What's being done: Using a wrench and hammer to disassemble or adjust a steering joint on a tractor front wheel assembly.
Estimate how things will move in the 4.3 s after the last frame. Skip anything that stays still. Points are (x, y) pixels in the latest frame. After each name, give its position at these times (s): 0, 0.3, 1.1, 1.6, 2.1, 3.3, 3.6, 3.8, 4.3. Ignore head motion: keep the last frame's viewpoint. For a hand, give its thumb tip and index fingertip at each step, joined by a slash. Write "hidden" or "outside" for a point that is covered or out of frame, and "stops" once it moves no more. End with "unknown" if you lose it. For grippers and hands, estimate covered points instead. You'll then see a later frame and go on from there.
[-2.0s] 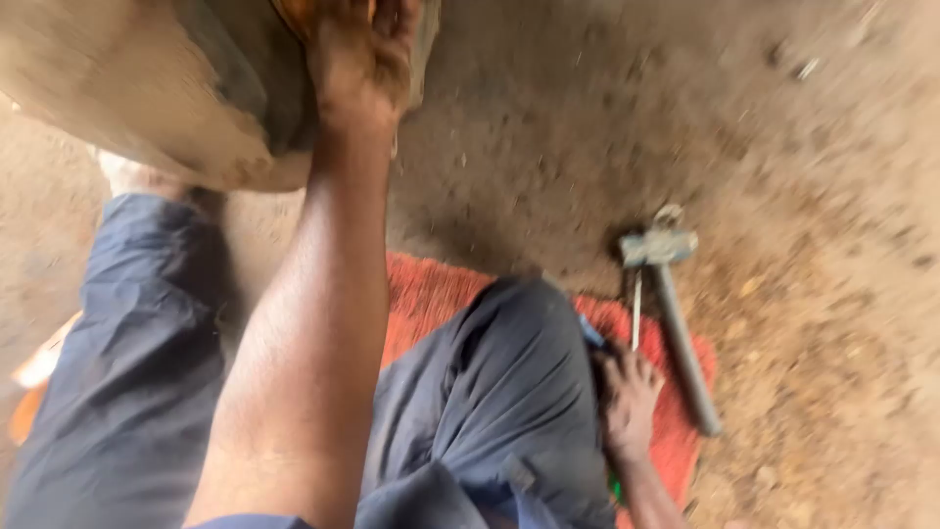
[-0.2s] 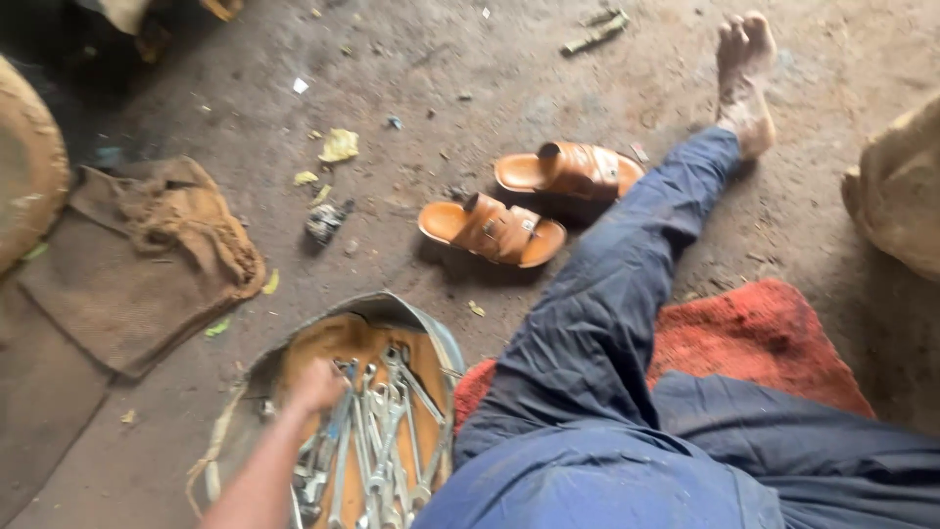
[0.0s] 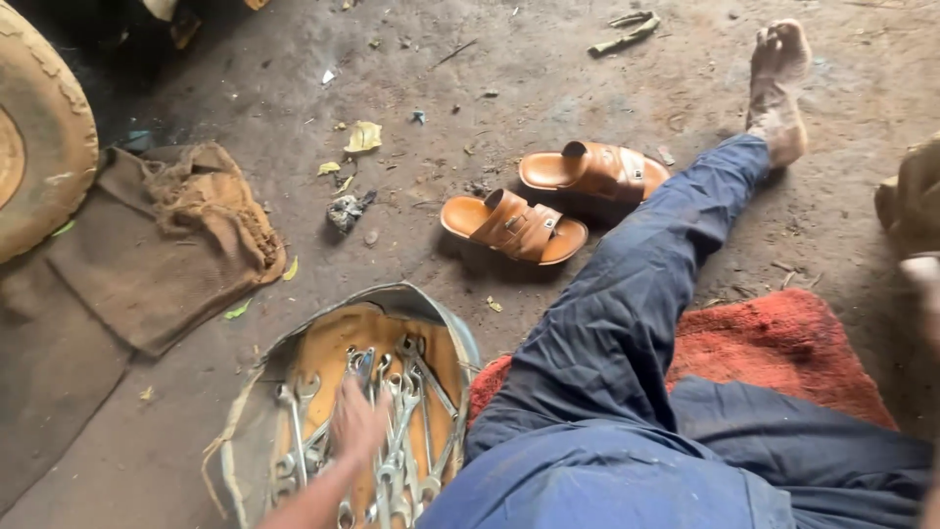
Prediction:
silver double-ended ring spanner: hidden hidden hidden hidden hidden (803, 32) outside outside outside
bunch of silver spanners: (388, 441) (392, 436) (405, 404) (392, 361) (388, 398) hidden hidden hidden hidden
left hand: (382, 395)/(354, 388) (386, 420)/(376, 426) (400, 384)/(388, 379) (393, 331)/(391, 328) (354, 317)/(344, 313) (769, 100)/(753, 105) outside outside outside
right hand: (885, 276)/(891, 278) (872, 295)/(872, 295) (891, 303)/(891, 303) (896, 307)/(893, 311) (891, 307)/(892, 308) (865, 342)/(858, 320) outside/(886, 364) outside/(923, 382) outside

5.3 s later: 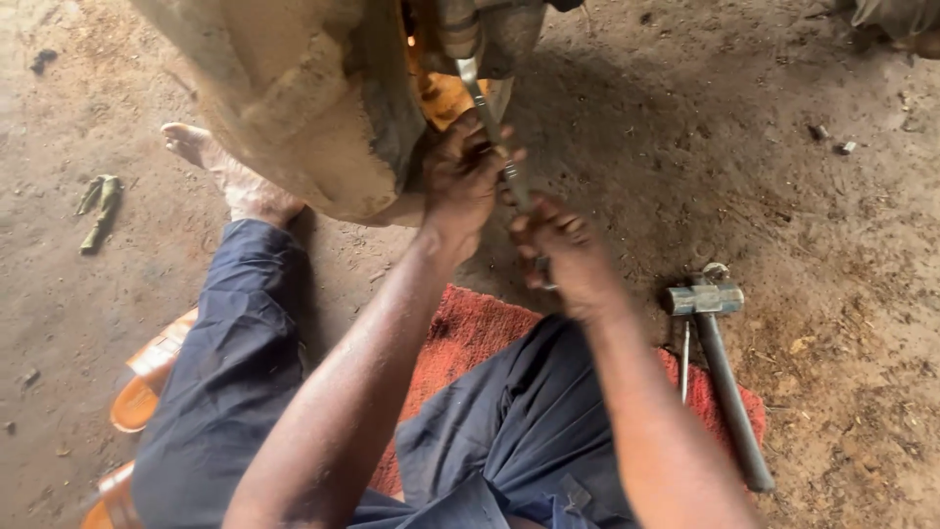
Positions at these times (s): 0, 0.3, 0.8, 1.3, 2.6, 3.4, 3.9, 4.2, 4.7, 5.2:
silver double-ended ring spanner: (508, 172) (499, 170) (489, 167) (468, 161) (439, 177) (441, 180) (447, 184) (447, 181) (452, 183) (441, 180)
steel club hammer with dark handle: (721, 366) (721, 366) (721, 366) (725, 352) (533, 211) (510, 181) (499, 193) (489, 169) (496, 180) (500, 197)
left hand: (499, 143)/(491, 112) (494, 146)/(489, 117) (508, 179)/(517, 176) (489, 160)/(497, 177) (449, 170)/(460, 198) (445, 175)/(456, 196) (457, 179)/(470, 205) (461, 185)/(472, 196) (457, 177)/(466, 199) (456, 182)/(459, 206)
right hand: (527, 215)/(509, 204) (505, 231)/(494, 216) (496, 233)/(492, 200) (703, 336)/(738, 320) (508, 166)/(505, 162) (484, 143)/(482, 140) (481, 156)/(480, 151) (474, 138)/(475, 134) (474, 149)/(473, 143) (479, 156)/(477, 152)

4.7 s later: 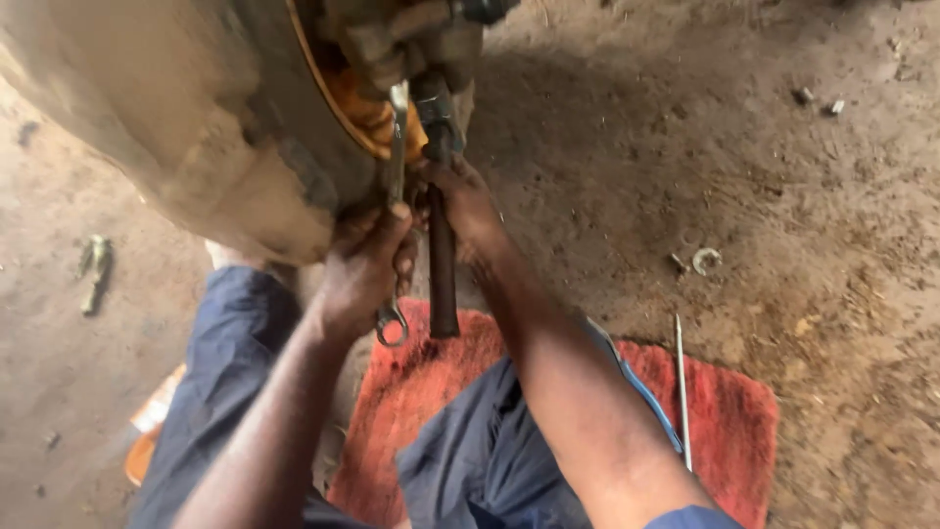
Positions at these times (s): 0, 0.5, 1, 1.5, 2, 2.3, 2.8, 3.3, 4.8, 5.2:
silver double-ended ring spanner: (395, 209) (383, 207) (383, 213) (404, 198) (485, 165) (491, 155) (499, 116) (487, 156) (501, 160) (503, 144)
steel club hammer with dark handle: (439, 198) (447, 214) (490, 277) (608, 283) (693, 349) (754, 345) stops
left hand: (398, 203)/(413, 222) (398, 207)/(408, 230) (410, 222)/(409, 241) (414, 206)/(429, 218) (514, 165)/(508, 181) (521, 150)/(508, 166) (334, 92)/(382, 100) (346, 85)/(382, 85) (334, 80)/(397, 78) (553, 141)/(594, 167)
right hand: (423, 165)/(422, 159) (430, 170)/(429, 166) (472, 243)/(474, 234) (579, 254)/(585, 242) (665, 331)/(697, 308) (575, 240)/(582, 190) (560, 146)/(562, 141) (549, 179)/(553, 173) (542, 188)/(556, 189) (562, 182)/(566, 179)

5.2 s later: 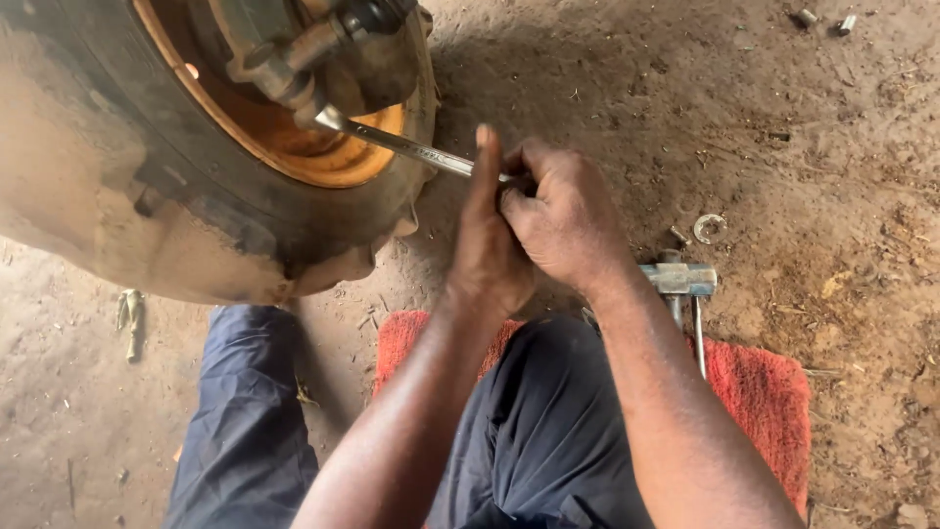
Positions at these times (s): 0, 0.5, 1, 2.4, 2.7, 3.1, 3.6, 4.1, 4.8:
silver double-ended ring spanner: (429, 154) (425, 158) (443, 144) (442, 132) (454, 132) (454, 130) (459, 130) (451, 127) (455, 106)
steel club hammer with dark handle: (677, 335) (677, 335) (677, 335) (661, 342) (674, 343) (590, 211) (401, 216) (405, 248) (409, 185)
left hand: (479, 143)/(530, 162) (473, 177)/(488, 174) (487, 150)/(504, 149) (496, 132)/(507, 137) (501, 131)/(513, 134) (504, 128)/(513, 130) (506, 125)/(517, 128) (500, 128)/(513, 132) (493, 106)/(508, 120)
right hand: (496, 184)/(504, 179) (437, 228)/(443, 213) (498, 180)/(488, 175) (660, 314)/(696, 298) (652, 332)/(686, 314) (581, 181)/(579, 173) (388, 154)/(383, 152) (376, 194)/(384, 192) (475, 288)/(476, 286)

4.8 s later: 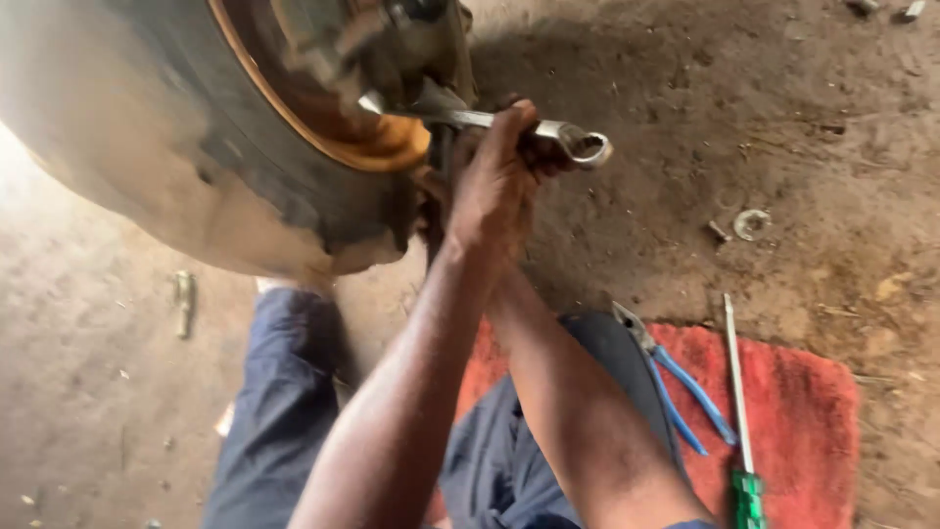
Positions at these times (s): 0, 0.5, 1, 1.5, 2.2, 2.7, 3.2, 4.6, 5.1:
silver double-ended ring spanner: (485, 121) (495, 131) (483, 164) (482, 149) (482, 147) (487, 139) (485, 155) stops
steel club hammer with dark handle: (438, 198) (436, 230) (419, 236) (447, 245) (415, 253) (421, 223) (448, 230) (708, 230) (708, 230)
left hand: (522, 119)/(537, 132) (524, 121)/(540, 131) (524, 163)/(535, 169) (530, 144)/(547, 152) (532, 138)/(538, 139) (533, 130)/(542, 130) (531, 148)/(538, 151) (403, 146)/(451, 139) (316, 116)/(369, 117)
right hand: (502, 298)/(503, 297) (437, 219)/(442, 224) (390, 203)/(404, 196) (400, 199)/(414, 193) (389, 204)/(399, 214) (397, 198)/(405, 203) (434, 197)/(434, 206) (528, 181)/(530, 197) (530, 186)/(540, 197)

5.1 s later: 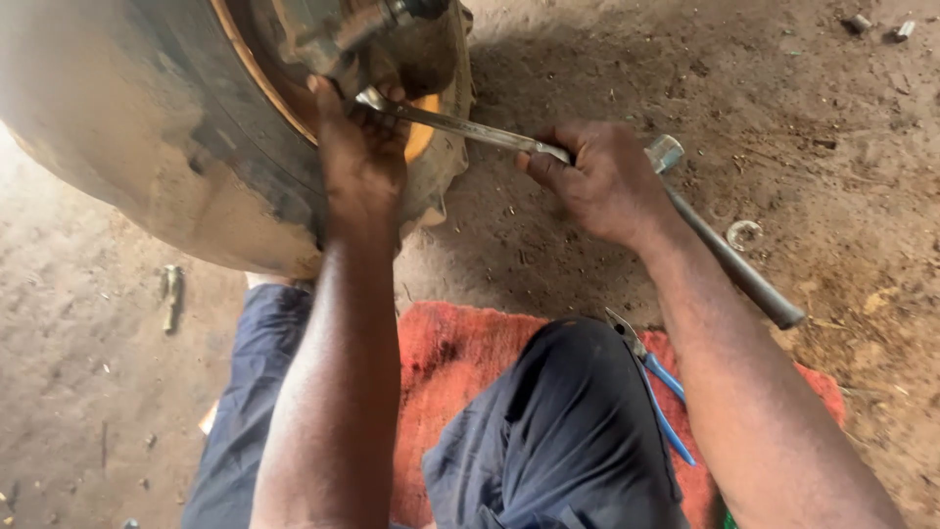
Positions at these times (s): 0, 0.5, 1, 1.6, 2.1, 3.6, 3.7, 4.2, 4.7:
silver double-ended ring spanner: (477, 131) (474, 131) (464, 111) (488, 125) (465, 144) (475, 65) (480, 59) (477, 60) (474, 121)
left hand: (307, 79)/(363, 83) (311, 70)/(362, 66) (311, 69)/(359, 62) (533, 99)/(587, 114) (505, 128)/(528, 145) (415, 70)/(416, 59) (414, 69)/(415, 55) (397, 67)/(411, 54) (401, 75)/(415, 66)
right hand: (523, 161)/(534, 173) (507, 148)/(524, 152) (508, 141)/(523, 141) (550, 143)/(538, 131) (521, 158)/(522, 150) (552, 61)/(561, 64) (547, 53)/(554, 54) (529, 78)/(543, 71) (507, 147)/(532, 151)

